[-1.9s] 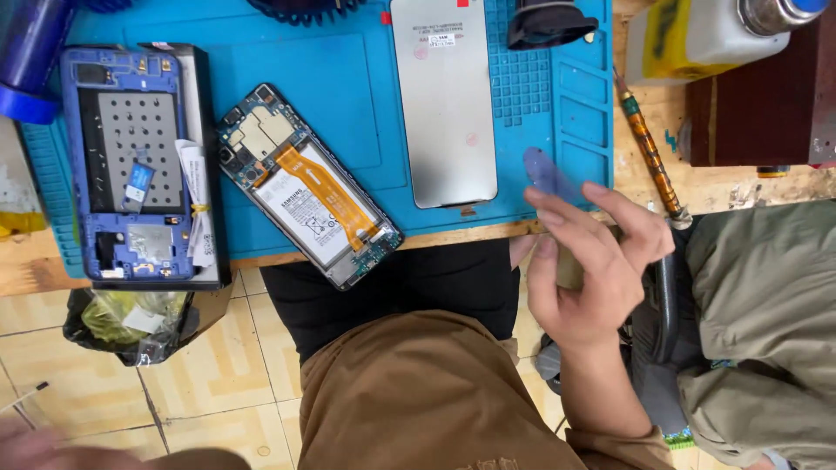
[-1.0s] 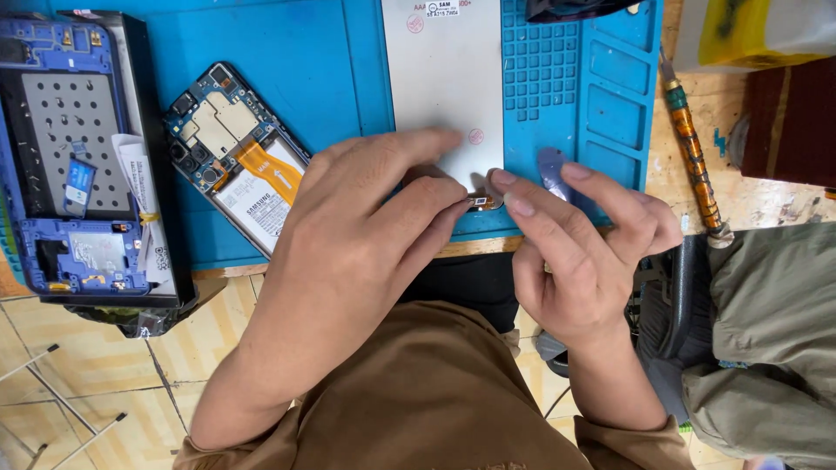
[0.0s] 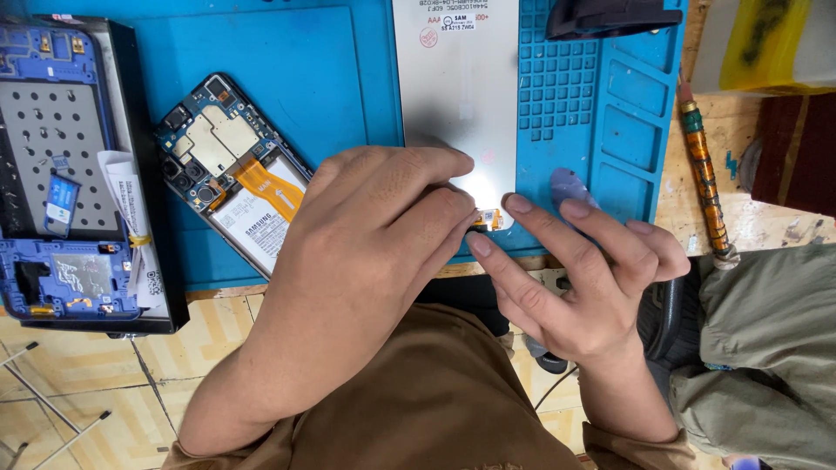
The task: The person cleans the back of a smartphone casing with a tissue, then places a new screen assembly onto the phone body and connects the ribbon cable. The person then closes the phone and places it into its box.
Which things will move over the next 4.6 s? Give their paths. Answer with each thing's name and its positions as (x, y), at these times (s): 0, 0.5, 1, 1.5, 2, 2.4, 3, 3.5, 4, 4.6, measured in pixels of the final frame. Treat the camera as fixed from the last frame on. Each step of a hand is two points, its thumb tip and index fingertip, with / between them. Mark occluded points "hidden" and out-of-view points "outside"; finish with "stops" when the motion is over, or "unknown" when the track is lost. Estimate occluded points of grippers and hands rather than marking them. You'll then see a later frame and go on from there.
replacement phone screen with silver back: (456, 99) (456, 99) (456, 99) (456, 99) (456, 99) (456, 99) (455, 108) (468, 85) (575, 107) (703, 225)
open phone body with battery and orange ribbon cable: (246, 180) (246, 180) (246, 180) (246, 180) (246, 180) (246, 180) (258, 237) (232, 252) (246, 215) (242, 297)
left hand: (466, 206)/(454, 220) (470, 208)/(452, 219) (427, 231)/(449, 206) (426, 281)/(449, 224) (377, 277)/(418, 253) (355, 342)/(287, 299) (315, 335)/(298, 299) (352, 285)/(195, 238) (333, 242)/(247, 159) outside
right hand: (492, 275)/(473, 237) (482, 287)/(472, 227) (474, 286)/(473, 224) (479, 290)/(493, 214) (472, 286)/(481, 216) (455, 246)/(487, 177) (416, 168)/(543, 82) (425, 154)/(540, 74) (633, 158)/(626, 122) (824, 333)/(615, 141)

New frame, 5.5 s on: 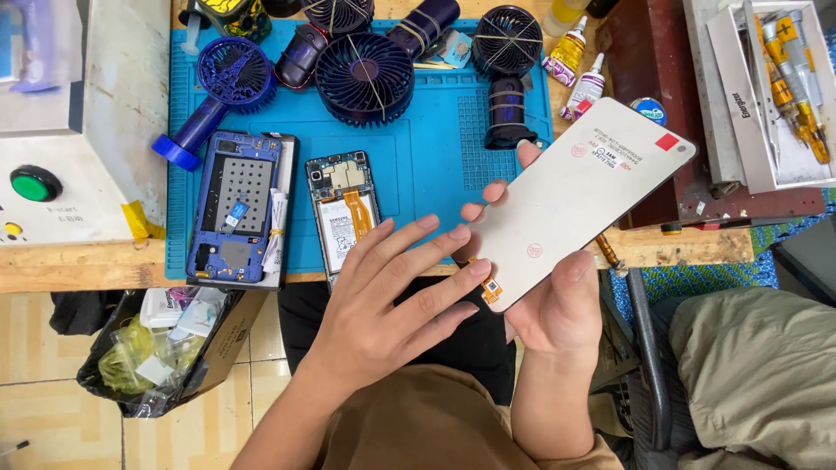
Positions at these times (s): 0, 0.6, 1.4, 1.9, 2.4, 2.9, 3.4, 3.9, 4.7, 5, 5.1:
replacement phone screen with silver back: (575, 202) (577, 208) (458, 213) (450, 197) (453, 200) (462, 197) (469, 188) (465, 189) (469, 184) (441, 195) (414, 205)
open phone body with battery and orange ribbon cable: (346, 219) (347, 217) (394, 201) (412, 203) (418, 200) (423, 202) (430, 198) (438, 194) (446, 187) (434, 199) (409, 205)
left hand: (471, 302)/(480, 269) (388, 236)/(327, 188) (380, 263)/(349, 134) (401, 270)/(364, 145) (407, 268)/(371, 149) (412, 273)/(377, 159) (422, 271)/(385, 169) (421, 278)/(391, 171) (439, 281)/(398, 174) (434, 286)/(396, 176) (423, 294)/(391, 173)
right hand: (585, 265)/(527, 151) (544, 274)/(547, 166) (448, 269)/(440, 184) (426, 269)/(424, 182) (424, 270)/(420, 191) (432, 266)/(427, 177) (440, 251)/(427, 186) (442, 251)/(443, 179) (458, 253)/(416, 195) (462, 261)/(428, 187) (445, 276)/(430, 190)

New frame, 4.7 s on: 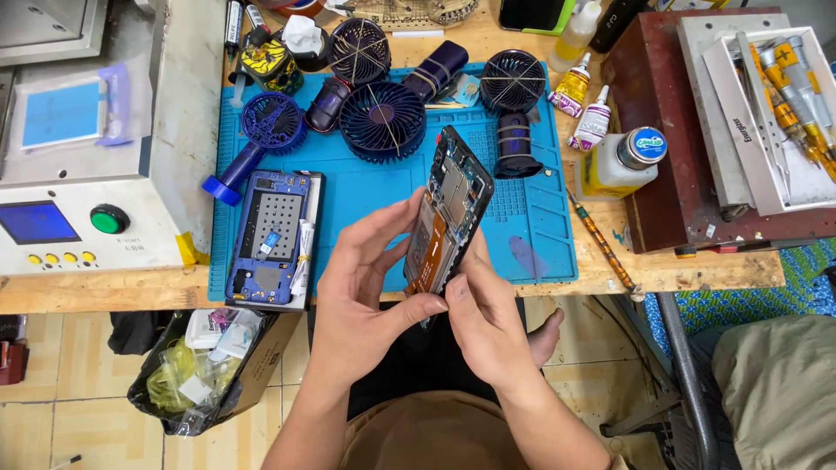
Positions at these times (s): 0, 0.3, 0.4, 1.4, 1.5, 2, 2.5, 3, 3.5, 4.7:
replacement phone screen with silver back: (470, 215) (445, 226) (420, 236) hidden hidden hidden hidden hidden hidden hidden
open phone body with battery and orange ribbon cable: (447, 219) (437, 231) (414, 237) (463, 232) (465, 235) (465, 244) (462, 247) (461, 248) (470, 244) (469, 246)
left hand: (441, 305)/(404, 209) (438, 310)/(403, 211) (427, 317)/(398, 208) (449, 326)/(426, 292) (449, 328)/(429, 307) (456, 332)/(444, 306) (458, 334)/(451, 301) (455, 339)/(451, 326) (450, 337)/(453, 325) (461, 350)/(439, 337)
right hand: (456, 279)/(422, 227) (461, 286)/(433, 219) (444, 301)/(432, 222) (498, 235)/(466, 218) (500, 238)/(468, 221) (495, 255)/(467, 228) (491, 260)/(462, 231) (491, 261)/(462, 232) (499, 260)/(469, 226) (498, 262)/(470, 227)

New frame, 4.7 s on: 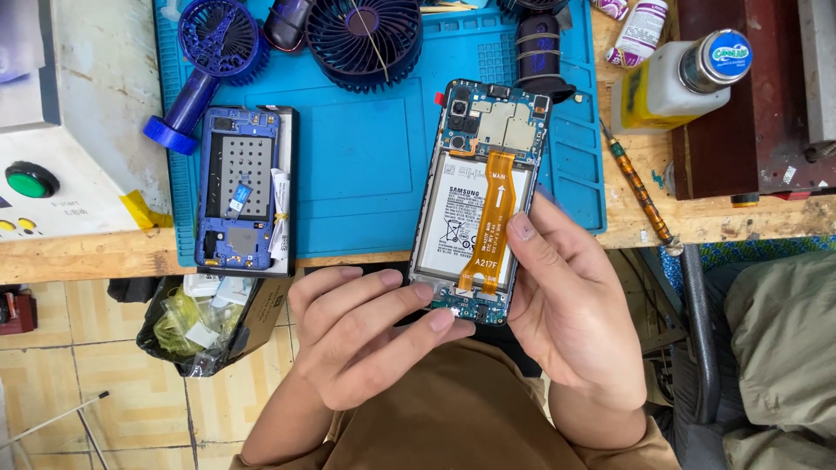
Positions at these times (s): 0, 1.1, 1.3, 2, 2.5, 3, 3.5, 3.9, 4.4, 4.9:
open phone body with battery and orange ribbon cable: (479, 202) (488, 185) (486, 185) (479, 190) (484, 192) (481, 193) (488, 191) (496, 195) (501, 195) (493, 193)
left hand: (469, 326)/(442, 318) (457, 308)/(459, 290) (456, 313)/(459, 294) (446, 305)/(456, 302) (450, 316)/(455, 303) (458, 313)/(462, 302) (454, 315)/(462, 298) (446, 306)/(461, 299) (448, 300)/(464, 288) (447, 304)/(456, 290)
right hand: (517, 223)/(481, 175) (477, 287)/(496, 167) (472, 290)/(492, 169) (466, 297)/(490, 172) (463, 296)/(488, 176) (465, 297)/(490, 174) (474, 299)/(499, 173) (486, 286)/(508, 175) (490, 278)/(512, 175) (487, 268)/(502, 174)

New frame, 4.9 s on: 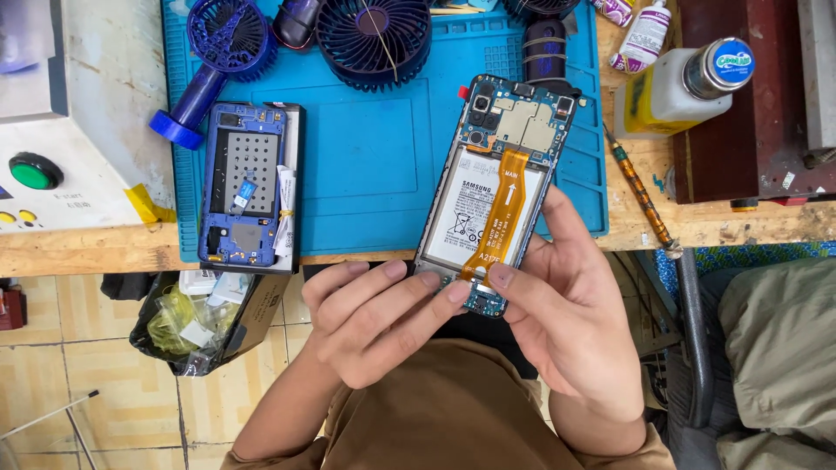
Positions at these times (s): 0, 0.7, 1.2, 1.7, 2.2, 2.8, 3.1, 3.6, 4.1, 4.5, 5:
open phone body with battery and orange ribbon cable: (496, 195) (480, 226) (472, 273) (482, 286) (478, 297) (470, 293) (470, 296) (467, 300) (469, 308) (473, 315) (472, 316)
left hand: (450, 304)/(459, 290) (447, 343)/(397, 249) (463, 292)/(454, 283) (473, 309)/(466, 283) (476, 304)/(456, 286) (470, 296)/(454, 291) (471, 298)/(454, 290) (471, 303)/(459, 292) (461, 323)/(451, 296) (463, 364)/(462, 296) (479, 323)/(466, 312)
right hand: (490, 269)/(505, 176) (495, 258)/(489, 209) (510, 297)/(511, 254) (512, 284)/(526, 270) (506, 296)/(524, 285) (499, 298)/(512, 279) (497, 299)/(516, 284) (494, 304)/(511, 287) (498, 310)/(518, 295) (501, 310)/(527, 304) (497, 319)/(515, 303)

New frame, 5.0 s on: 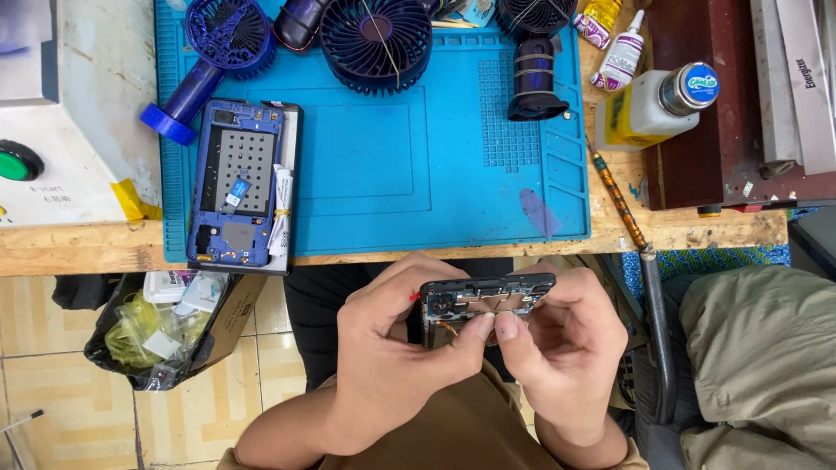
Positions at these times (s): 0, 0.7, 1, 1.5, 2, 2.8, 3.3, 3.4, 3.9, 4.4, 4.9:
open phone body with battery and orange ribbon cable: (479, 311) (480, 307) (476, 309) (471, 310) (477, 309) (475, 307) (465, 311) (465, 311) (460, 312) (503, 298) (497, 301)
left hand: (488, 316)/(477, 306) (480, 313)/(474, 292) (478, 318)/(472, 307) (484, 313)/(473, 301) (489, 297)/(484, 280) (475, 292)/(469, 289) (463, 303)/(456, 300) (460, 305)/(454, 300) (464, 305)/(453, 303) (462, 302)/(476, 283) (474, 311)/(453, 287)
right hand: (502, 314)/(518, 299) (499, 311)/(518, 297) (495, 315)/(513, 301) (501, 316)/(517, 311) (502, 317)/(510, 289) (501, 308)/(506, 282) (493, 315)/(501, 292) (492, 316)/(499, 291) (486, 318)/(492, 295) (532, 296)/(544, 279) (502, 304)/(539, 274)

